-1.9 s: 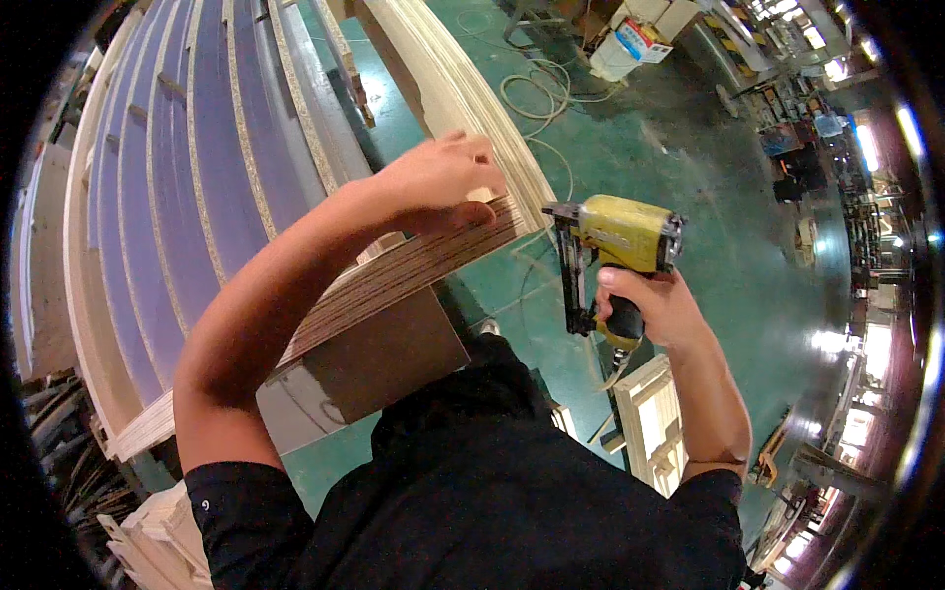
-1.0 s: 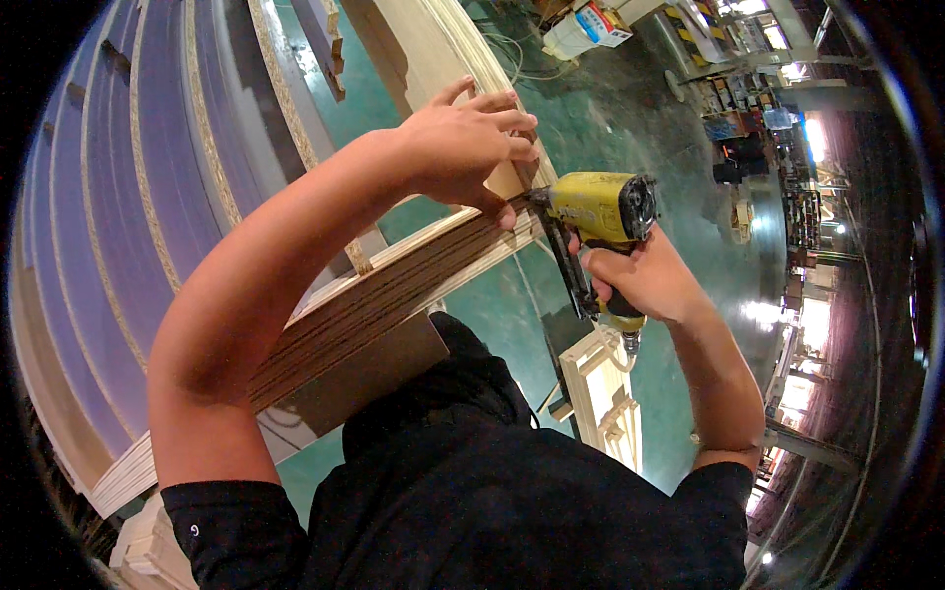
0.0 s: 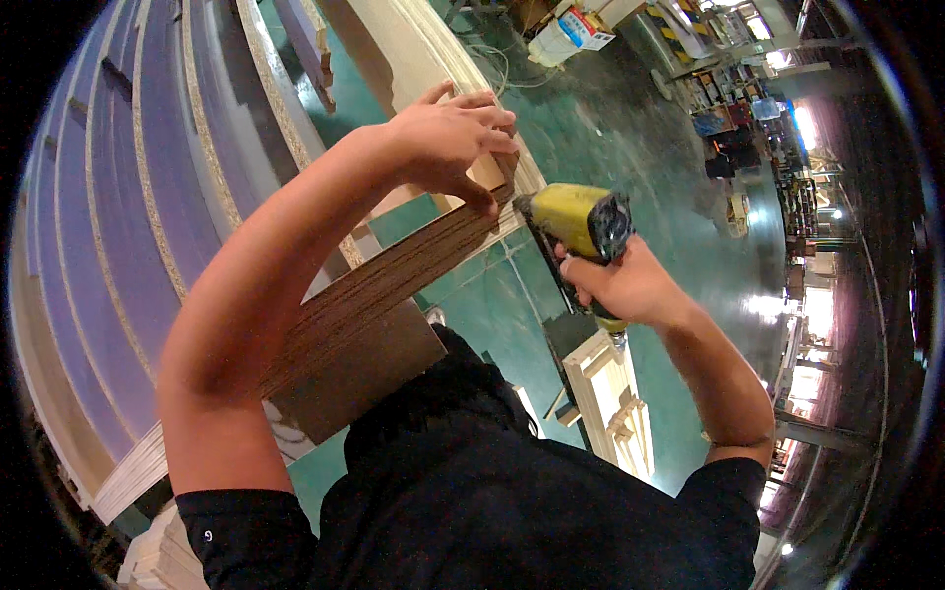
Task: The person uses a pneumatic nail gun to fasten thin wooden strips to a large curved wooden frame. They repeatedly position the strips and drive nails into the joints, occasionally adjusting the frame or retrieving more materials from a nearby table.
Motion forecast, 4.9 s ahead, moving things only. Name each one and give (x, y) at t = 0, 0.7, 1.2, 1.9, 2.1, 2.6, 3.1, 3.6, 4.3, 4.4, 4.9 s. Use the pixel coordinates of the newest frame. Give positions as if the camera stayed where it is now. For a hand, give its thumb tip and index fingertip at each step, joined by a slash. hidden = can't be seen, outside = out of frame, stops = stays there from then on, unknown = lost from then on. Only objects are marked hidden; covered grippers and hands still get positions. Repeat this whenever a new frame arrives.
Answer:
yellow pneumatic nail gun: (577, 232) (501, 358) (419, 433) (265, 548) (231, 575) (155, 575) (128, 547) (130, 543) (129, 546) (126, 546) (207, 577)
left hand: (484, 210)/(510, 146) (277, 403)/(268, 383) (99, 511)/(90, 501) (102, 490)/(91, 481) (99, 483)/(101, 488) (102, 482)/(114, 487) (100, 483)/(111, 490) (99, 487)/(107, 488) (98, 484)/(107, 488) (97, 482)/(107, 489) (106, 500)/(109, 482)
right hand: (563, 263)/(556, 244) (491, 361)/(487, 355) (435, 415)/(438, 413) (269, 570)/(266, 540) outside/(224, 562) (160, 585)/(143, 558) (125, 554)/(129, 537) (123, 549)/(137, 541) (127, 557)/(132, 543) (124, 555)/(128, 543) outside/(203, 565)

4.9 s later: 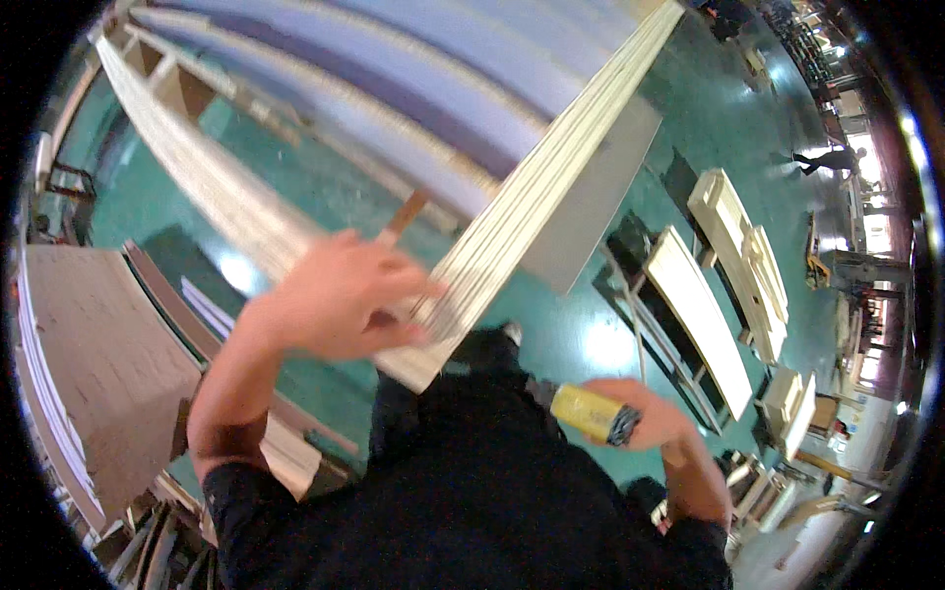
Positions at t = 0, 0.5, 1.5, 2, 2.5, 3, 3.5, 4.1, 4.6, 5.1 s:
yellow pneumatic nail gun: (586, 412) (640, 340) (709, 137) (647, 39) outside outside outside outside outside outside
left hand: (410, 352)/(439, 282) (439, 282)/(403, 216) (666, 96)/(666, 94) (593, 108)/(587, 112) (533, 18)/(531, 21) outside outside outside outside outside
right hand: (593, 446)/(574, 398) (642, 355)/(639, 341) (708, 143)/(708, 142) (654, 45)/(649, 44) outside outside outside outside outside outside

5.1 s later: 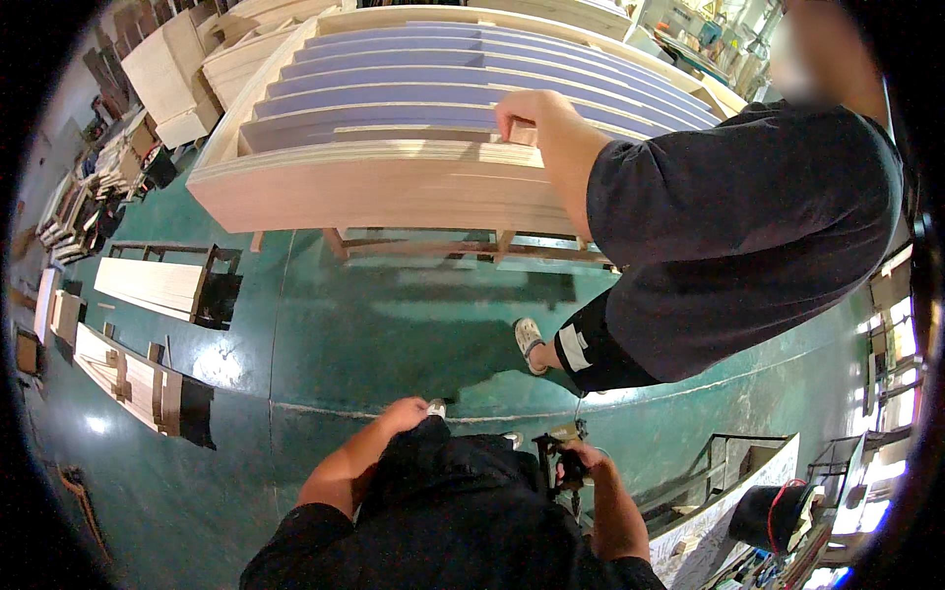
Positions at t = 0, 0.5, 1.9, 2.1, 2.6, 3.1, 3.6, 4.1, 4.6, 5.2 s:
yellow pneumatic nail gun: (563, 454) (476, 445) (567, 415) (559, 416) (492, 405) (493, 405) (513, 397) (598, 272) (618, 228) (586, 141)
small plywood block: hidden hidden (503, 137) (503, 137) (503, 137) (503, 137) (503, 137) (503, 137) (498, 159) (504, 162)
left hand: (426, 416)/(426, 407) (450, 449)/(483, 426) (500, 486)/(505, 448) (494, 478)/(498, 430) (443, 439)/(441, 394) (440, 445)/(440, 393) (444, 388)/(470, 386) (478, 216)/(491, 208) (494, 152)/(512, 158) (501, 150)/(521, 150)
right hand: (558, 447)/(549, 453) (468, 463)/(465, 431) (613, 418)/(559, 383) (616, 418)/(557, 381) (519, 412)/(482, 385) (515, 413)/(484, 382) (493, 413)/(486, 383) (592, 303)/(581, 280) (618, 246)/(609, 232) (600, 146)/(572, 143)

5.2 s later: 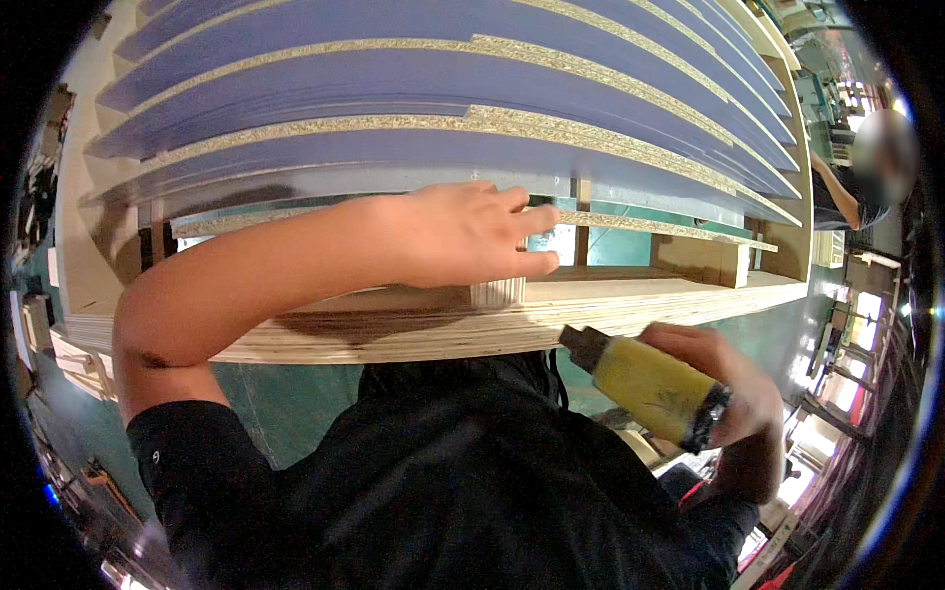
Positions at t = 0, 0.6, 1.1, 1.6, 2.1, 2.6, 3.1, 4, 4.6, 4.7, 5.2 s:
yellow pneumatic nail gun: (653, 389) (568, 341) (581, 344) (689, 371) (776, 321) (782, 316) (768, 310) (765, 313) (758, 360) (738, 357) (682, 344)
small plywood block: (498, 280) (509, 260) (509, 262) (499, 254) stops
small plywood block: (712, 261) (712, 261) (712, 261) (712, 261) (712, 261) (718, 266) (721, 271) (727, 271) (732, 264) stops
left hand: (495, 260)/(535, 262) (436, 326)/(493, 276) (423, 330)/(492, 274) (466, 311)/(477, 272) (705, 275)/(727, 262) (734, 284)/(733, 254) (736, 277)/(731, 248) (731, 273)/(734, 267) (709, 263)/(734, 254) stops
right hand: (659, 443)/(629, 366) (601, 385)/(557, 320) (615, 378)/(578, 323) (719, 404)/(685, 350) (793, 345)/(768, 309) (796, 339)/(778, 307) (780, 329)/(766, 301) (779, 329)/(765, 299) (764, 372)/(754, 345) (744, 370)/(734, 347) (677, 354)/(675, 345)

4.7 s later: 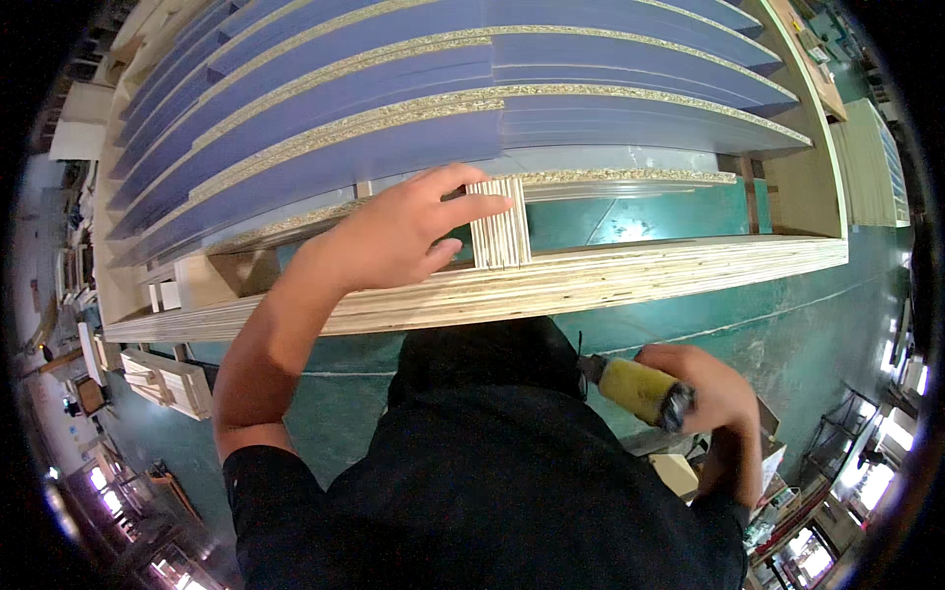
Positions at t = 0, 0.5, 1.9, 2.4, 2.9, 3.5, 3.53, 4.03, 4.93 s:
yellow pneumatic nail gun: (639, 391) (629, 359) (587, 296) (567, 275) (580, 278) (569, 276) (570, 276) (574, 270) (533, 456)
small plywood block: (499, 223) (499, 223) (495, 228) (493, 228) (493, 231) (491, 229) (491, 230) (481, 231) (490, 225)
left hand: (451, 238)/(511, 204) (453, 237)/(509, 210) (456, 263)/(518, 206) (457, 276)/(517, 212) (460, 280)/(522, 210) (462, 278)/(522, 212) (463, 278)/(523, 212) (468, 236)/(522, 213) (481, 252)/(497, 197)
right hand: (656, 416)/(632, 371) (619, 373)/(620, 361) (630, 355)/(582, 284) (591, 332)/(559, 274) (607, 338)/(563, 266) (600, 335)/(559, 272) (599, 334)/(560, 271) (608, 326)/(558, 247) (521, 450)/(520, 457)

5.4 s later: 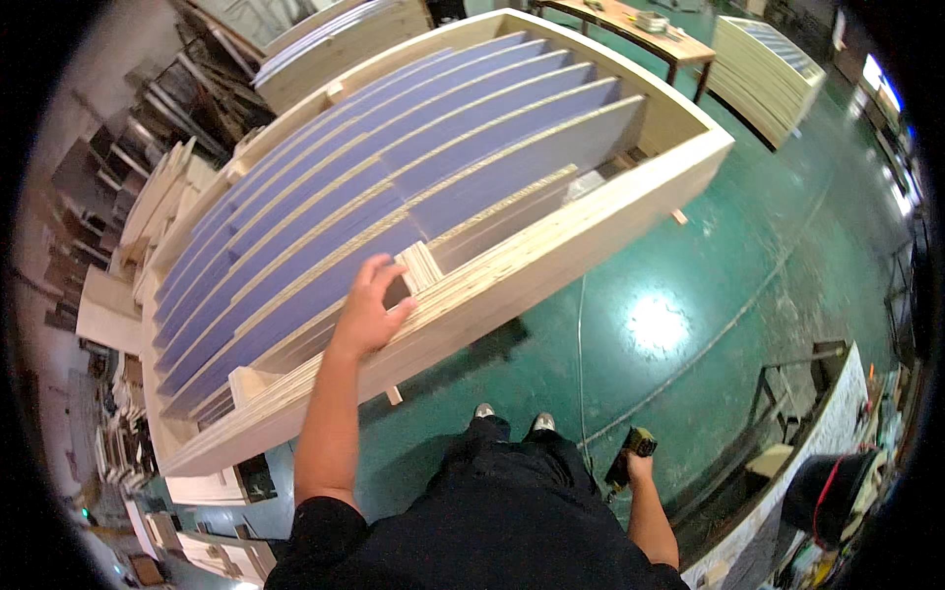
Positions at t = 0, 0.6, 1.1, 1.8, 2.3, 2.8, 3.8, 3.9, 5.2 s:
yellow pneumatic nail gun: (632, 453) (641, 505) outside hidden hidden hidden hidden hidden hidden
left hand: (407, 301)/(398, 267) (395, 343)/(362, 278) (376, 328)/(365, 291) (400, 345)/(383, 298) (312, 393)/(301, 383) (270, 410)/(267, 406) (290, 395)/(283, 387) stops
right hand: (625, 447)/(630, 446) (632, 502)/(641, 510) (661, 576)/(668, 586) (681, 530)/(687, 531) (631, 381)/(631, 376) (420, 300)/(406, 281) (393, 312)/(389, 301) stops

